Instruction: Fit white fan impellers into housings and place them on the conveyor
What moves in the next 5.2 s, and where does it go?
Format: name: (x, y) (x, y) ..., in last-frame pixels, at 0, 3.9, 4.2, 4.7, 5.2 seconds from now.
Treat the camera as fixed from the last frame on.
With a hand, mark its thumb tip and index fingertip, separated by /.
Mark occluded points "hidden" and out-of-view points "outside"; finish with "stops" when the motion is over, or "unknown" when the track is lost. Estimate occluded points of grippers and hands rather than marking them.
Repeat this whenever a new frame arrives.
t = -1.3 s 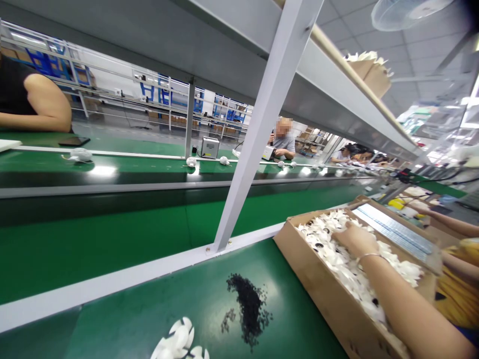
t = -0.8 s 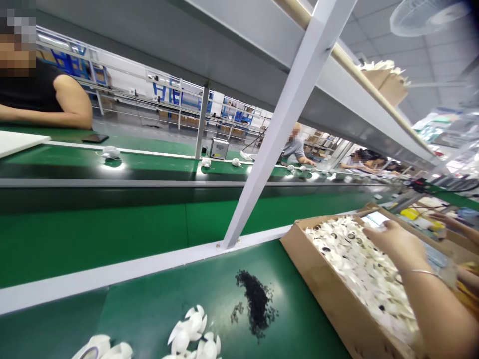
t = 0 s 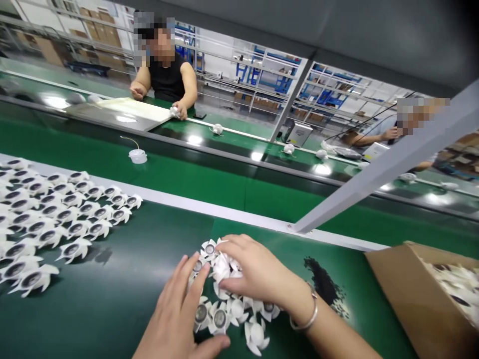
handful of white impellers: hidden (476, 270) outside outside (475, 293)
right hand: (225, 288)/(216, 252) (451, 266)/(475, 266) (463, 268)/outside outside (437, 293)/(458, 256)

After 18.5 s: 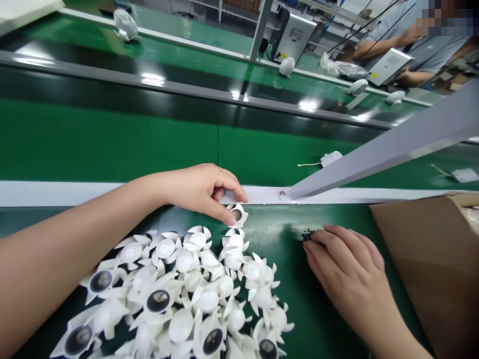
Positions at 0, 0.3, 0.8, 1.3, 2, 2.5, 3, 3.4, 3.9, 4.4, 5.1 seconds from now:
white fan impeller: (237, 214) (235, 215) (238, 212) (236, 213) (235, 212) (237, 213) (256, 230) (257, 230) (259, 229) hidden hidden
white round housing with wire: (332, 160) (332, 160) (332, 160) (332, 160) (332, 160) (258, 156) (272, 218) (263, 226) (258, 221) (157, 146) (157, 146)
white fan impeller: hidden hidden hidden hidden hidden hidden (233, 241) (233, 241) (233, 241) (236, 243) (240, 232)
left hand: (235, 225)/(246, 206) (226, 227)/(243, 209) (232, 221)/(243, 210) (228, 219)/(237, 212) (229, 220)/(238, 211) (227, 223)/(244, 201) (232, 225)/(245, 212) (243, 223)/(261, 212) (237, 230)/(262, 221) (225, 243)/(256, 244) (234, 237)/(244, 233)
right hand: (312, 248)/(307, 246) (315, 249)/(314, 247) (260, 221)/(256, 226) (240, 212)/(239, 216) (237, 214)/(244, 220) (265, 165)/(249, 152) (273, 235)/(279, 224) (272, 245)/(262, 237) (268, 245)/(262, 236) (312, 227)/(306, 223) (316, 245)/(314, 257)

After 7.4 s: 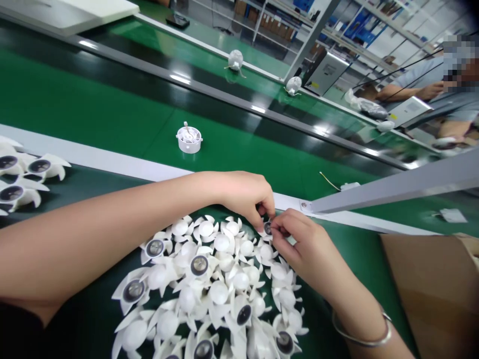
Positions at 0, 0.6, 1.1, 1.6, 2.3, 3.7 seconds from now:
white round housing with wire: (350, 186) (350, 186) (350, 186) (317, 203) (282, 220) (296, 165)
left hand: (262, 231)/(268, 226) (262, 230)/(265, 224) (261, 232)/(272, 223) (262, 233)/(273, 221) (285, 214)/(275, 201) (280, 214)/(266, 218)
right hand: (276, 231)/(274, 235) (276, 226)/(273, 228) (290, 200)/(286, 200) (293, 173)/(298, 174) (283, 235)/(280, 226) (330, 253)/(333, 267)

